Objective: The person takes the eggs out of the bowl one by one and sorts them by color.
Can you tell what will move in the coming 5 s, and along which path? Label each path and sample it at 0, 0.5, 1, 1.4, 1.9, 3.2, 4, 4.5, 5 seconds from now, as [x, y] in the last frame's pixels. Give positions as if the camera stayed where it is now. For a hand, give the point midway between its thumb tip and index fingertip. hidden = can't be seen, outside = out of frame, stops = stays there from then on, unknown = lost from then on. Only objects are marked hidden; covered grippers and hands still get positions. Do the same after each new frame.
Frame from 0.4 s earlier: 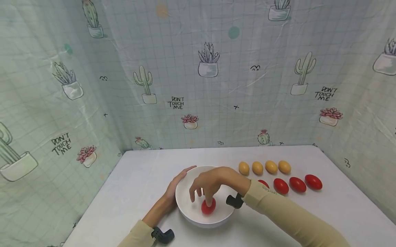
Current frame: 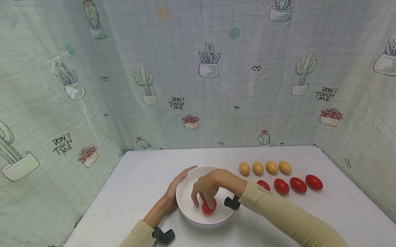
red egg: [209, 206] [204, 202] [202, 197] [200, 193] [207, 179] [260, 165] [306, 165] [324, 172] [330, 180]
right hand: [204, 208] [200, 206] [199, 202] [198, 198] [203, 184] [256, 169] [300, 167] [318, 173] [324, 179]

